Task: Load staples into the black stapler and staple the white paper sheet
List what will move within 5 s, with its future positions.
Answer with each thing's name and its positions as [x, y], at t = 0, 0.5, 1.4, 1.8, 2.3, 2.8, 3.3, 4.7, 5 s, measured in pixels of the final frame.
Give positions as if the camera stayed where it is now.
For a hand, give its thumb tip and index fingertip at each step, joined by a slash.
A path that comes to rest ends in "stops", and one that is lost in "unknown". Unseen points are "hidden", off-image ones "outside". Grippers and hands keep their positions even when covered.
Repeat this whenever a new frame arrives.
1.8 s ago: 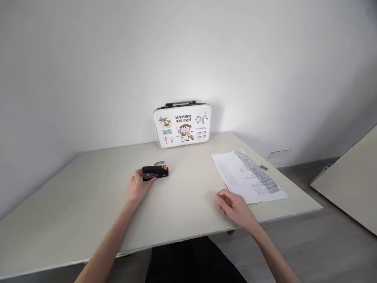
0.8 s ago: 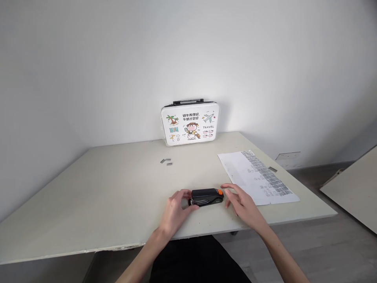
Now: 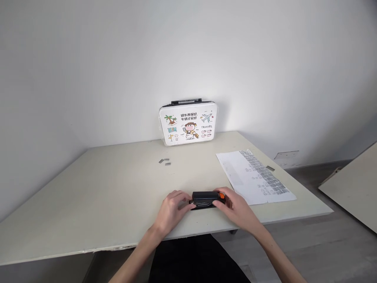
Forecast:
black stapler with orange button: [208, 199] [208, 199] [208, 198] [208, 199] [208, 199] [208, 202] [207, 200] [232, 182] [233, 184]
white printed paper sheet: [254, 176] [254, 176] [254, 176] [254, 176] [254, 176] [254, 176] [254, 176] [227, 190] [211, 197]
small strip of staples: [168, 164] [168, 164] [178, 195] [182, 201] [185, 202] hidden hidden hidden hidden
left hand: [196, 203]/[193, 204] [167, 173]/[165, 169] [179, 197]/[180, 195] [182, 201]/[186, 203] [184, 204]/[187, 202] [196, 209]/[193, 206] [194, 209]/[191, 202] [219, 228]/[221, 204] [193, 238]/[197, 211]
right hand: [215, 199]/[214, 195] [214, 202]/[214, 195] [215, 201]/[214, 195] [215, 202]/[214, 195] [215, 202]/[214, 195] [216, 203]/[214, 198] [215, 203]/[212, 197] [238, 187]/[239, 182] [239, 189]/[240, 185]

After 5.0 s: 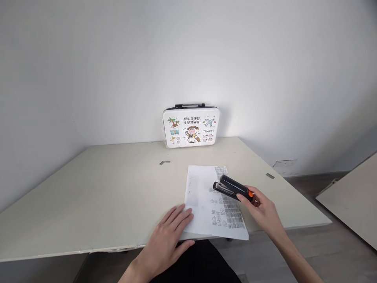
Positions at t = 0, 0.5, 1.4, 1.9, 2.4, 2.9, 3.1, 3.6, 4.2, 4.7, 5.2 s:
black stapler with orange button: [234, 189] [216, 191] [171, 200] [160, 203] [165, 194] [172, 188] [173, 188] [170, 176] [175, 171] [162, 166] [162, 166]
white printed paper sheet: [212, 201] [215, 200] [215, 200] [215, 200] [215, 200] [215, 200] [215, 200] [215, 200] [215, 200] [215, 200] [186, 220]
left hand: [193, 243]/[198, 215] [207, 250]/[210, 214] [140, 196]/[142, 196] [139, 191]/[149, 186] [140, 191]/[146, 187] [146, 191]/[151, 187] [146, 188]/[152, 182] [152, 187]/[155, 177] [153, 173]/[151, 165] [176, 193]/[179, 188] [179, 224]/[186, 200]
right hand: [240, 195]/[241, 191] [222, 195]/[222, 190] [182, 193]/[179, 198] [178, 203]/[166, 203] [182, 194]/[172, 195] [190, 190]/[178, 189] [191, 190]/[179, 187] [177, 179]/[177, 174] [179, 174]/[180, 168] [184, 165]/[183, 159] [228, 168]/[228, 167]

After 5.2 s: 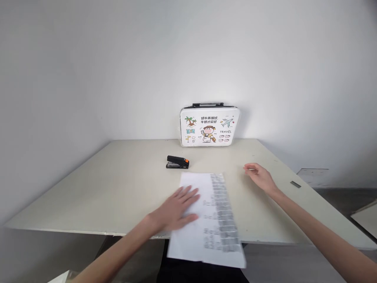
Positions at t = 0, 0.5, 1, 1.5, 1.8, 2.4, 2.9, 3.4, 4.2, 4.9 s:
black stapler with orange button: [177, 162] [177, 162] [177, 162] [177, 162] [177, 162] [177, 162] [177, 162] [177, 162] [223, 170] [239, 189]
white printed paper sheet: [206, 215] [161, 206] [158, 205] [159, 201] stops
left hand: [196, 219]/[202, 196] [149, 195]/[156, 182] [143, 195]/[147, 179] [135, 176]/[138, 169] [135, 176]/[138, 169] [135, 176]/[137, 169] [137, 175]/[138, 169] [171, 158]/[170, 147] [219, 170]/[219, 165] [232, 196]/[229, 183]
right hand: [246, 169]/[246, 168] [253, 177]/[251, 176] [253, 177]/[251, 177] [252, 175]/[250, 176] [252, 175]/[250, 175] [252, 175]/[250, 175] [251, 176]/[249, 177] [251, 176]/[248, 177] [251, 175]/[248, 177] [248, 175]/[242, 177]

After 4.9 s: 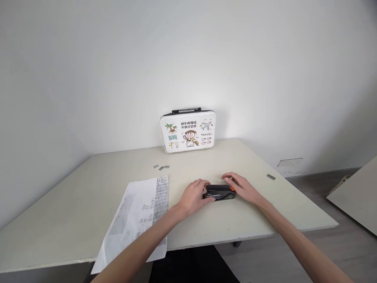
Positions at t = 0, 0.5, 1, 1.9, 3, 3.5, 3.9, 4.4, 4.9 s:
white printed paper sheet: [138, 217] [138, 217] [138, 217] [138, 217] [138, 217] [138, 217] [138, 217] [143, 211] [162, 212]
small strip of staples: [161, 168] [161, 168] [173, 174] [199, 187] [202, 194] hidden hidden hidden hidden
left hand: [214, 200]/[210, 187] [205, 198]/[201, 197] [165, 168]/[162, 167] [200, 189]/[203, 187] [199, 196]/[197, 195] [212, 200]/[205, 196] [212, 201]/[204, 193] [160, 253]/[164, 210] [182, 252]/[177, 209]
right hand: [227, 177]/[223, 180] [228, 177]/[223, 183] [226, 178]/[224, 182] [226, 179]/[223, 182] [226, 178]/[225, 182] [228, 176]/[225, 188] [229, 177]/[226, 189] [227, 180]/[227, 190] [219, 198]/[216, 194]

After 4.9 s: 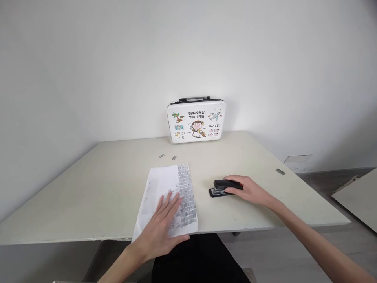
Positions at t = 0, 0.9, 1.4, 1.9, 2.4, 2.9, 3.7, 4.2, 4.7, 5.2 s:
black stapler with orange button: [226, 188] [235, 195] [230, 197] [230, 198] [229, 199] [229, 199] [239, 194] [237, 194] [256, 187] [268, 178]
white printed paper sheet: [167, 199] [189, 187] [187, 185] [186, 184] [186, 184] [185, 184] [184, 184] [185, 182] [202, 188] [245, 175]
left hand: [187, 237]/[183, 197] [223, 215]/[218, 192] [225, 209]/[219, 186] [224, 206]/[218, 183] [224, 206]/[218, 182] [224, 206]/[218, 182] [224, 210]/[215, 180] [212, 210]/[206, 182] [191, 220]/[193, 194] [250, 202]/[241, 181]
right hand: [226, 188]/[221, 185] [232, 177]/[226, 181] [217, 178]/[214, 183] [216, 179]/[216, 188] [216, 181]/[215, 187] [216, 183]/[214, 186] [214, 182]/[210, 176] [239, 199]/[237, 191] [259, 190]/[260, 186] [272, 183]/[273, 178]

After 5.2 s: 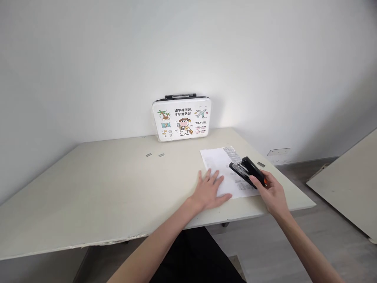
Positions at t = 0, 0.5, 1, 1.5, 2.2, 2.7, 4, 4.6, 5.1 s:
black stapler with orange button: [249, 172] [243, 176] [237, 180] [237, 180] [188, 175] [188, 177] [175, 171] [165, 162] [145, 164]
white printed paper sheet: [227, 171] [237, 171] stops
left hand: [233, 196]/[225, 176] [193, 168]/[189, 159] [164, 159]/[165, 155] [163, 160]/[163, 154] [170, 169]/[174, 167] [161, 166]/[166, 167] [153, 168]/[157, 165] [150, 168]/[152, 170] [147, 170]/[152, 166]
right hand: [252, 177]/[254, 172] [246, 181]/[249, 176] [241, 185]/[242, 179] [240, 185]/[242, 179] [192, 174]/[191, 173] [199, 170]/[194, 169] [189, 174]/[178, 170] [167, 165]/[168, 159] [155, 159]/[153, 157]

